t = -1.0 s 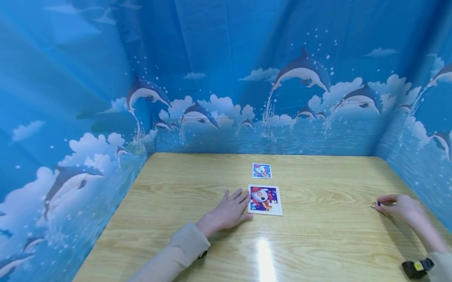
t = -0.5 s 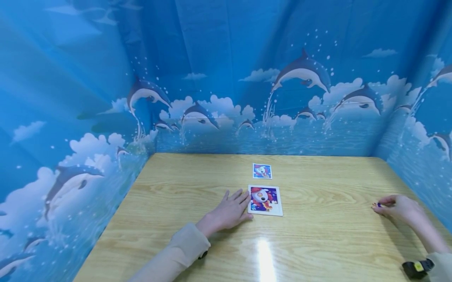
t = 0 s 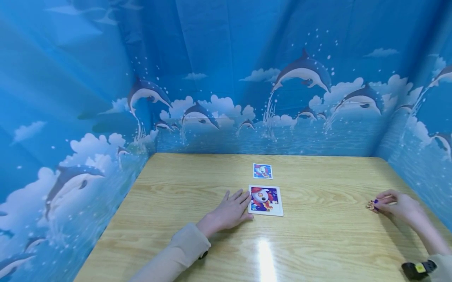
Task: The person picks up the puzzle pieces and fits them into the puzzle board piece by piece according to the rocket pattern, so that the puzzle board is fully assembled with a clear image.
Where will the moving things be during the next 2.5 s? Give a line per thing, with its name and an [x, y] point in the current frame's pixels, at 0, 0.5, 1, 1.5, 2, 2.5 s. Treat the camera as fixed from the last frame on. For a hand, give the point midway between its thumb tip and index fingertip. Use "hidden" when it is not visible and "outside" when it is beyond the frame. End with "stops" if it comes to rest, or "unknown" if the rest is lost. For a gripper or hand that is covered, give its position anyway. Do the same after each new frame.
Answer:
colorful jigsaw puzzle piece: [371, 206] [344, 190] [313, 183] [293, 186] [276, 198] [273, 206]
right hand: [377, 201] [346, 188] [315, 179] [294, 184] [278, 196] [275, 203]

